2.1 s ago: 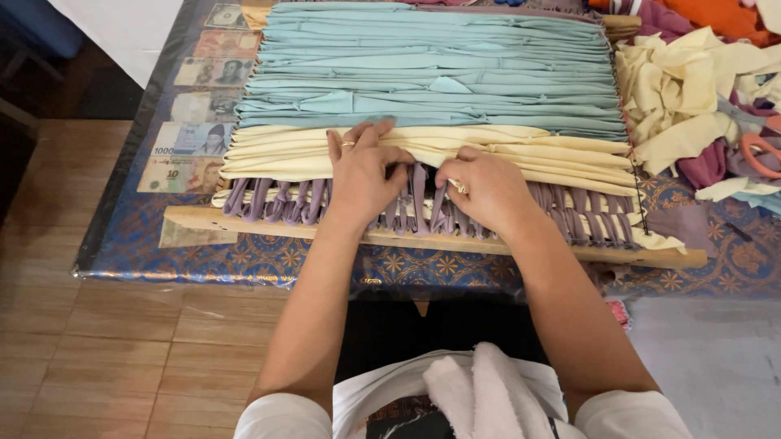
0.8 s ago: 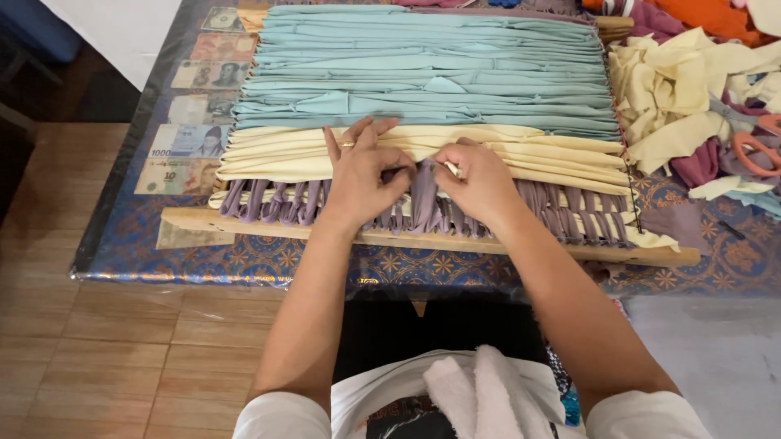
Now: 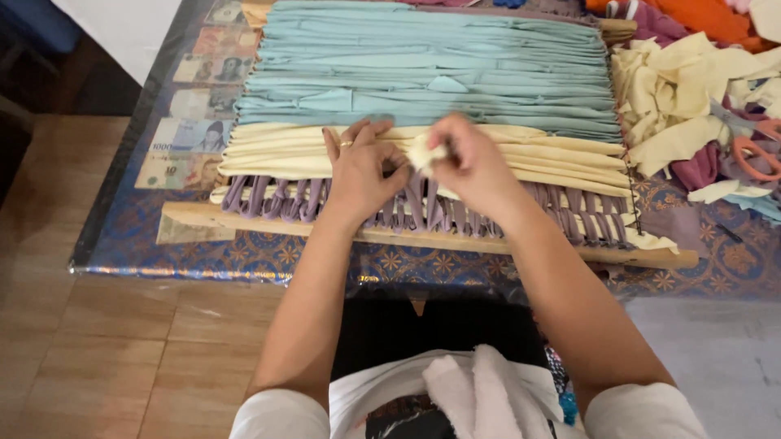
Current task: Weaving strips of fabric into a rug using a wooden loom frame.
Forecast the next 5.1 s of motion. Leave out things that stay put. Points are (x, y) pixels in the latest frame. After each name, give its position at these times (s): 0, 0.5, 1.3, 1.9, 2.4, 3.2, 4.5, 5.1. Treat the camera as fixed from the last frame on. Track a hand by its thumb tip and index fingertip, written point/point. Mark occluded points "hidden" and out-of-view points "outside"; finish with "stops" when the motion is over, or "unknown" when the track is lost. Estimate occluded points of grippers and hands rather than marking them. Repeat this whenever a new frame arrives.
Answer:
cream fabric strip: (426, 154) (419, 170) (445, 187) (410, 181) (388, 158) (331, 165) (455, 100) (472, 93)
left hand: (405, 175)/(401, 169) (403, 166)/(405, 163) (405, 185)/(403, 178) (398, 176)/(412, 169) (365, 151)/(367, 139) (267, 162)/(269, 160) (417, 225)/(420, 211) (412, 194)/(408, 184)
right hand: (440, 170)/(433, 147) (420, 186)/(423, 196) (431, 162)/(428, 165) (414, 181)/(433, 192) (430, 165)/(425, 154) (409, 173)/(407, 159) (443, 92)/(419, 94) (462, 89)/(431, 92)

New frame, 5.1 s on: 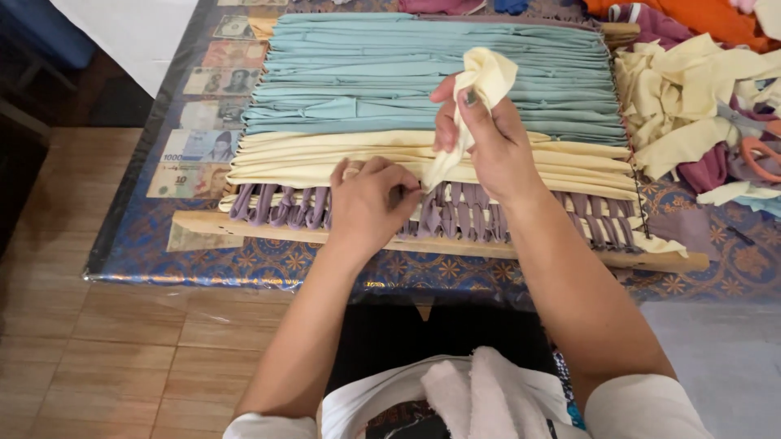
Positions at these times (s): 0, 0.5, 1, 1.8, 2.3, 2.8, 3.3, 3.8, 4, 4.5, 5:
cream fabric strip: (476, 98) (461, 115) (440, 123) (355, 138) (319, 136) (338, 133) (449, 165) (453, 172) (447, 169) (507, 145) (438, 138)
left hand: (416, 196)/(412, 187) (402, 198)/(405, 188) (421, 190)/(408, 179) (342, 151)/(336, 124) (389, 151)/(390, 156) (412, 181)/(407, 177) (406, 179)/(401, 172) (408, 175)/(403, 169) (408, 176)/(403, 168) (412, 173)/(412, 169) (391, 169)/(400, 165)
right hand: (466, 93)/(437, 97) (465, 96)/(436, 95) (455, 116)/(437, 104) (434, 189)/(422, 191) (436, 194)/(431, 191) (440, 181)/(439, 172) (464, 157)/(461, 153) (464, 164)/(453, 140) (443, 176)/(442, 168) (550, 86)/(537, 84) (433, 153)/(446, 122)

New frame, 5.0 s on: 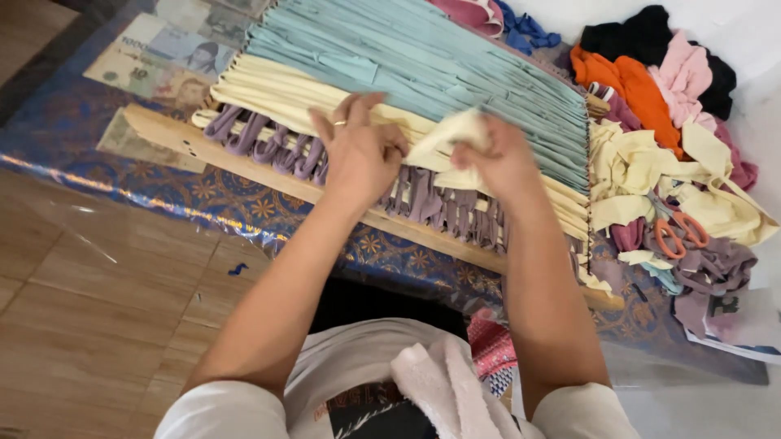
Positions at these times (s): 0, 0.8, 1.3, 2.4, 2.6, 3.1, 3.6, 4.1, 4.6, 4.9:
cream fabric strip: (449, 143) (431, 167) (423, 179) (416, 178) (424, 164) (499, 171) (437, 184) (429, 179) (413, 192) (417, 188)
left hand: (396, 154)/(406, 153) (399, 155)/(397, 155) (403, 163)/(397, 158) (405, 162)/(401, 157) (404, 161)/(402, 155) (409, 180)/(416, 182) (410, 179)/(406, 169) (412, 171)/(410, 164) (406, 173)/(412, 166) (423, 169)/(417, 159)
right hand: (442, 154)/(459, 131) (419, 180)/(418, 169) (423, 184)/(418, 178) (422, 171)/(418, 167) (436, 161)/(430, 141) (537, 121)/(539, 103) (439, 198)/(434, 191) (427, 193)/(426, 183) (419, 178)/(418, 175) (436, 172)/(434, 169)

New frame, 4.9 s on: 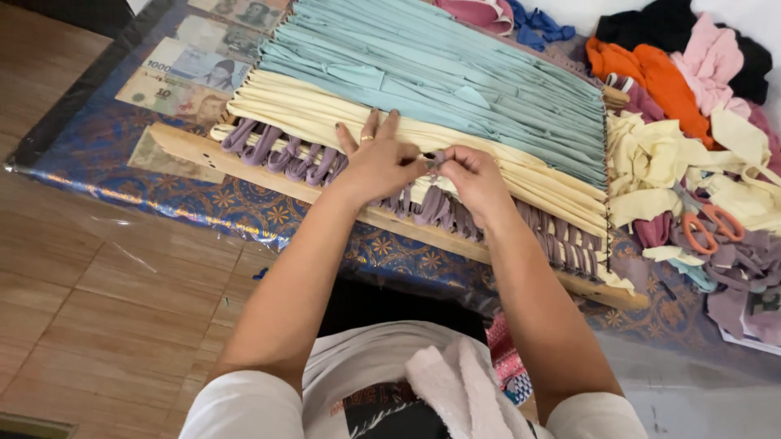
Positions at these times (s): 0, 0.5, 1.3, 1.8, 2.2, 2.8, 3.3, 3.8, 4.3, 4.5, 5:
cream fabric strip: (421, 187) (347, 118) (425, 98) (532, 118) (519, 114) (420, 149) (425, 193) (425, 183) (324, 120) (328, 121) (471, 99)
left hand: (425, 167)/(420, 157) (270, 60)/(275, 86) (431, 40)/(426, 60) (394, 161)/(398, 157) (394, 165)/(411, 165) (401, 156)/(393, 149) (404, 148)/(402, 145) (396, 154)/(413, 145) (251, 60)/(249, 61) (275, 72)/(279, 56) (375, 152)/(374, 147)
right hand: (439, 169)/(436, 167) (448, 162)/(438, 157) (429, 118)/(418, 85) (581, 69)/(557, 77) (523, 108)/(538, 79) (421, 140)/(429, 131) (409, 181)/(407, 169) (427, 155)/(422, 151) (424, 151)/(417, 149) (406, 137)/(399, 115) (483, 84)/(467, 71)

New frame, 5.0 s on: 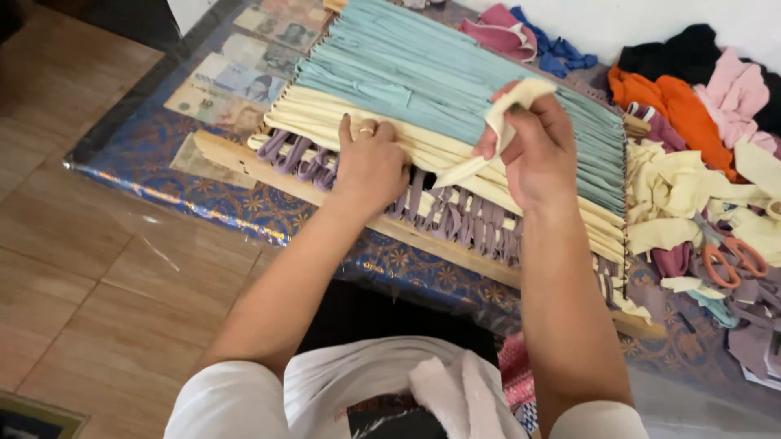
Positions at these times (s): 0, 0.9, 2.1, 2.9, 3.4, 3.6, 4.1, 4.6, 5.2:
cream fabric strip: (498, 122) (428, 193) (406, 117) (414, 168) (393, 191) (393, 190) (357, 142) (423, 117) (341, 132)
left hand: (402, 168)/(401, 164) (405, 166)/(414, 160) (377, 105)/(379, 108) (390, 160)/(397, 154) (384, 162)/(395, 157) (385, 158)/(381, 153) (308, 123)/(297, 114) (361, 137)/(371, 142) (378, 163)/(362, 144)
right hand: (511, 109)/(496, 97) (418, 178)/(420, 177) (422, 132)/(412, 115) (409, 186)/(408, 167) (402, 175)/(402, 177) (411, 170)/(406, 166) (419, 150)/(418, 156) (425, 109)/(415, 107) (401, 156)/(397, 151)

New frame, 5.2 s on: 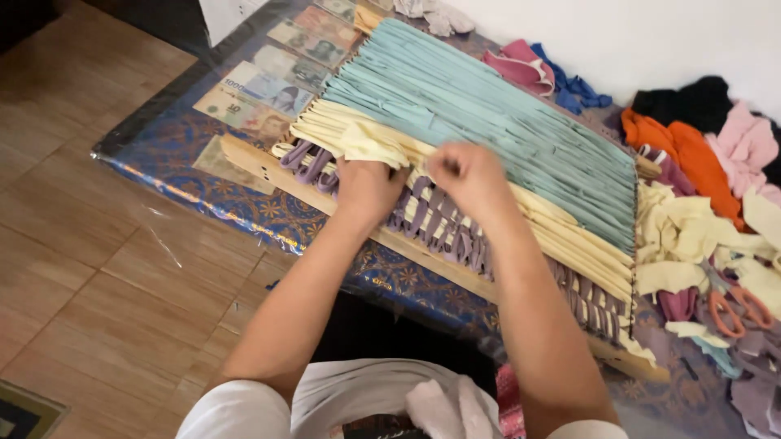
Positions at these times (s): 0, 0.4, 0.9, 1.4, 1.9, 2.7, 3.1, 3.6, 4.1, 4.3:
cream fabric strip: (372, 145) (365, 149) (464, 148) (480, 147) (425, 170) (425, 192) (368, 146) (416, 176) (417, 212) (429, 200)
left hand: (404, 179)/(390, 158) (390, 176)/(375, 143) (427, 140)/(429, 146) (404, 176)/(392, 160) (411, 173)/(402, 166) (417, 171)/(407, 171) (329, 109)/(317, 113) (387, 113)/(387, 126) (373, 177)/(383, 179) (386, 187)/(397, 190)
right hand: (431, 175)/(427, 169) (433, 193)/(424, 186) (438, 160)/(429, 169) (483, 143)/(494, 119) (415, 172)/(423, 158) (428, 177)/(420, 171) (422, 179)/(421, 174) (428, 128)/(420, 132) (429, 250)/(418, 218) (434, 219)/(432, 197)

